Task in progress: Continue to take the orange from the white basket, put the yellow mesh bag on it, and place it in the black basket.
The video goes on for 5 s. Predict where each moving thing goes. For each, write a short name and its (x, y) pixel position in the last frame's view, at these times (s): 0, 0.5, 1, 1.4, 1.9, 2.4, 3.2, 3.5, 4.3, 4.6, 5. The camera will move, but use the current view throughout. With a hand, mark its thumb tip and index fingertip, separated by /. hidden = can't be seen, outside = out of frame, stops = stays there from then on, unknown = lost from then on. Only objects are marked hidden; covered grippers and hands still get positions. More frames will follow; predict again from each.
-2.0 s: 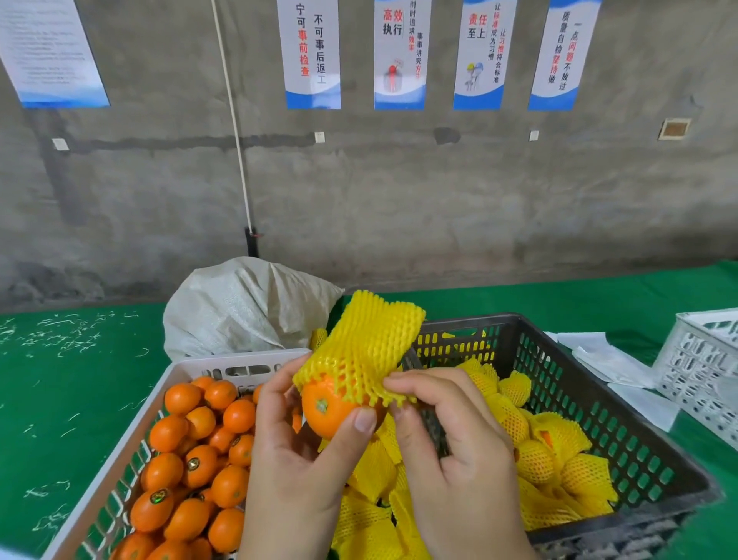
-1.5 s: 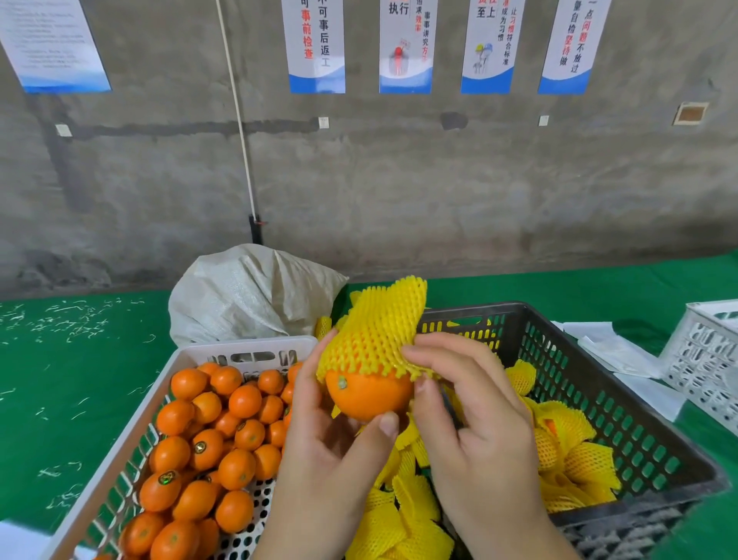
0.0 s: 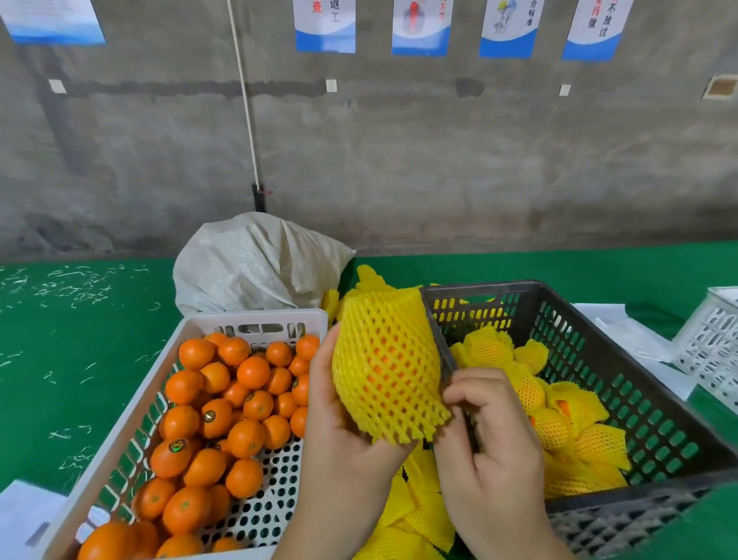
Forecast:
orange: (386, 369) (387, 391) (381, 391) (393, 402) (368, 387) (476, 404) hidden hidden hidden hidden hidden
yellow foam mesh sleeve: (387, 364) (388, 384) (382, 386) (392, 388) (369, 385) (474, 399) (541, 435) stops
orange: hidden hidden hidden hidden hidden hidden (277, 428) (244, 473) (282, 463) (327, 408) (367, 462)
yellow foam mesh sleeve: hidden hidden hidden hidden hidden hidden (382, 427) (382, 427) (367, 439) (382, 413) (388, 412)
left hand: (435, 421)/(357, 321) (424, 449)/(376, 363) (407, 443)/(339, 344) (408, 447)/(360, 355) (396, 429)/(340, 360) (431, 462)/(383, 369) (307, 470)/(297, 435) (280, 535)/(277, 497) (283, 470)/(263, 449) (335, 408)/(332, 395) (360, 460)/(381, 446)
right hand: (442, 414)/(443, 391) (447, 416)/(446, 362) (426, 426)/(438, 361) (421, 439)/(433, 373) (417, 434)/(407, 407) (450, 430)/(495, 369) (403, 467)/(400, 429) (397, 496)/(407, 466) (392, 453)/(390, 439) (403, 417)/(398, 414) (385, 443)/(378, 432)

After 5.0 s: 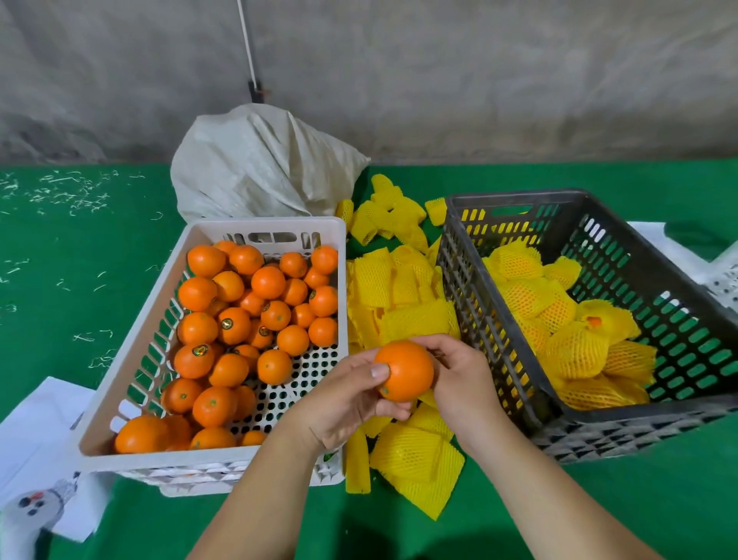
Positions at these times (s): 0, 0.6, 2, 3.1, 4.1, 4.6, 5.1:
orange: (404, 371) (403, 363) (368, 342) (386, 352) (600, 309) hidden hidden
yellow foam mesh sleeve: (417, 323) (423, 324) (391, 319) (391, 340) (596, 308) (615, 331) (615, 331)
left hand: (397, 369)/(413, 355) (409, 364)/(405, 336) (382, 367)/(364, 313) (400, 361)/(379, 316) (386, 349)/(371, 313) (354, 328)/(358, 313) (321, 301)/(323, 294)
right hand: (415, 353)/(408, 342) (436, 350)/(431, 334) (403, 364)/(396, 348) (412, 382)/(412, 350) (574, 327)/(619, 287) (474, 306)/(485, 275) (395, 388)/(381, 362)

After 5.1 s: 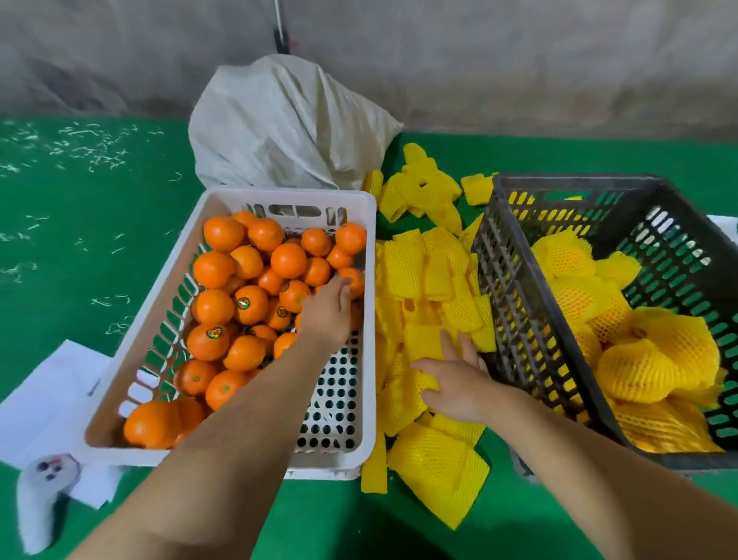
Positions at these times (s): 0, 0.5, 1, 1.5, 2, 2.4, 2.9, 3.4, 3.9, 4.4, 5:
orange: (317, 318) (322, 309) (328, 298) (436, 421) (429, 404) (406, 404) (377, 381) (396, 380) (398, 362) (381, 363) (586, 373)
yellow foam mesh sleeve: (427, 343) (427, 343) (440, 323) (434, 345) (436, 331) (406, 346) (387, 330) (389, 335) (394, 339) (378, 350) (562, 359)
left hand: (346, 288)/(348, 280) (316, 346)/(324, 309) (347, 301)/(323, 276) (432, 413)/(438, 376) (432, 402)/(392, 327) (399, 374)/(396, 348) (390, 370)/(385, 342) (404, 384)/(390, 338) (405, 378)/(377, 328) (409, 379)/(366, 320) (451, 419)/(428, 348)
right hand: (421, 390)/(407, 359) (434, 328)/(434, 314) (455, 338)/(460, 312) (441, 371)/(431, 349) (464, 373)/(459, 358) (418, 392)/(416, 358) (377, 410)/(366, 374) (426, 362)/(420, 324) (421, 382)/(421, 337) (412, 387)/(429, 324) (537, 331)/(554, 311)

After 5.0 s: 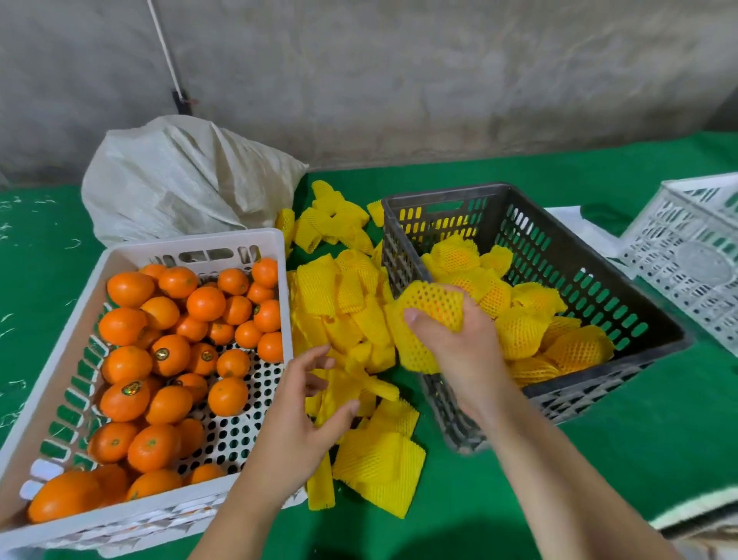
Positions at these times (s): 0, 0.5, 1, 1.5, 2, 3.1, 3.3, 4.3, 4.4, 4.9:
yellow foam mesh sleeve: (427, 326) (565, 346) stops
orange: (228, 396) (228, 396) (228, 396) (224, 390) (237, 348) (284, 393) (295, 413) (287, 397) (303, 389) (299, 382)
yellow foam mesh sleeve: (375, 384) (375, 384) (375, 384) (375, 384) (371, 381) (346, 343) (330, 351) (294, 344) (311, 343) (296, 343)
left hand: (357, 400)/(330, 345) (342, 390)/(337, 358) (313, 366)/(314, 346) (234, 435)/(246, 390) (244, 371)/(239, 325) (266, 369)/(300, 352) (281, 388)/(315, 367) (324, 393)/(283, 365) (324, 405)/(288, 355) (320, 380)/(286, 360)
right hand: (405, 308)/(418, 291) (565, 327)/(600, 290) (411, 340)/(420, 296) (384, 410)/(376, 390) (388, 406)/(382, 389) (338, 351)/(349, 346) (313, 352)/(333, 352) (317, 389)/(308, 371) (328, 387)/(319, 355) (339, 383)/(324, 347)

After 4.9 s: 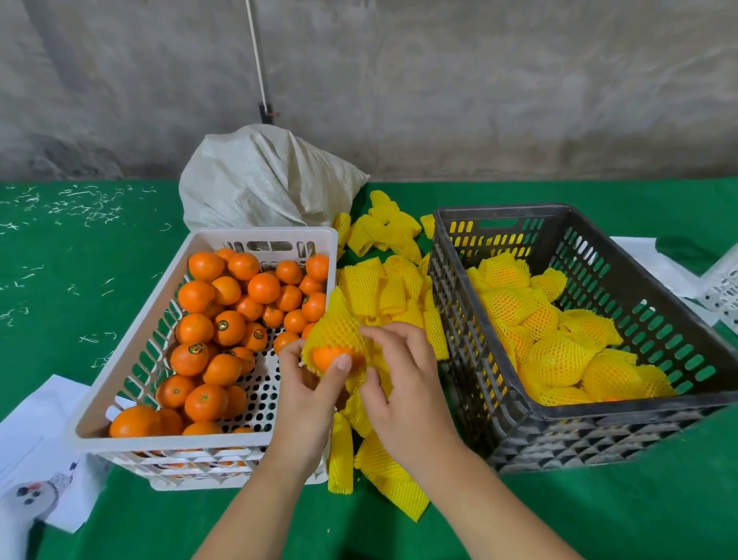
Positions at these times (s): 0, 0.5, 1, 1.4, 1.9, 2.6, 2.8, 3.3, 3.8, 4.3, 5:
orange: (334, 352) (339, 359) (344, 347) (328, 346) (337, 339) (567, 260) hidden hidden hidden hidden hidden
yellow foam mesh sleeve: (337, 329) (339, 342) (348, 343) (334, 349) (339, 345) (567, 271) (553, 288) (561, 293) stops
orange: (316, 306) (316, 306) (316, 306) (316, 306) (316, 306) (316, 306) (316, 306) (316, 306) (316, 306) (320, 300) (349, 347)
left hand: (353, 358)/(326, 339) (352, 364)/(334, 330) (358, 373)/(331, 327) (352, 367)/(315, 326) (351, 373)/(318, 321) (382, 376)/(375, 345) (375, 368)/(382, 357) (308, 311)/(312, 303) (330, 338)/(322, 295) (322, 323)/(318, 285) (354, 349)/(353, 327)
right hand: (369, 365)/(361, 331) (361, 353)/(362, 322) (370, 368)/(371, 317) (369, 372)/(357, 346) (358, 392)/(367, 378) (550, 259)/(581, 254) (569, 274)/(577, 269) (405, 323)/(395, 312) (394, 334)/(381, 308) (381, 338)/(357, 327) (347, 315)/(354, 295)

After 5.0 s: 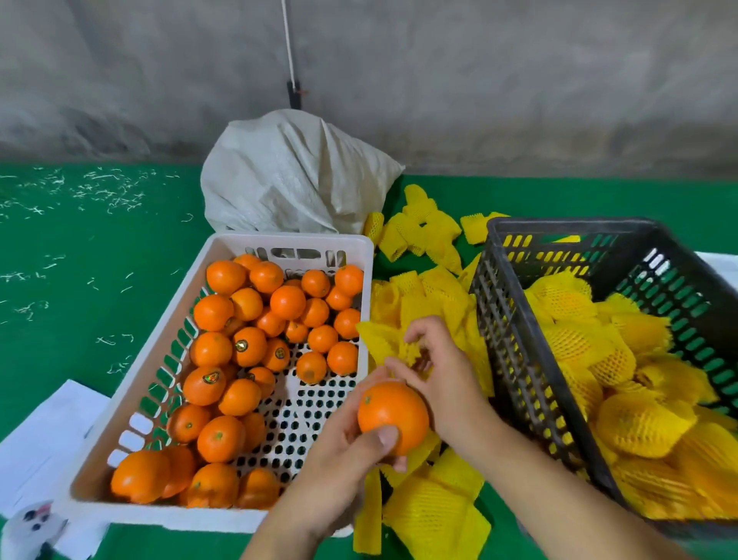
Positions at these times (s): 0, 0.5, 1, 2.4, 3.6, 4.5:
orange: (393, 417) (390, 455) (390, 450) (395, 470) (397, 464) (403, 440)
yellow foam mesh sleeve: (386, 343) (421, 399) (423, 399) (435, 413) (423, 388) (433, 387)
left hand: (404, 431)/(394, 379) (402, 484)/(406, 407) (399, 474)/(409, 410) (410, 504)/(415, 413) (417, 494)/(412, 414) (413, 466)/(383, 379)
right hand: (388, 363)/(399, 343) (425, 414)/(424, 400) (431, 422)/(438, 423) (427, 425)/(437, 427) (435, 422)/(431, 397) (444, 425)/(435, 406)

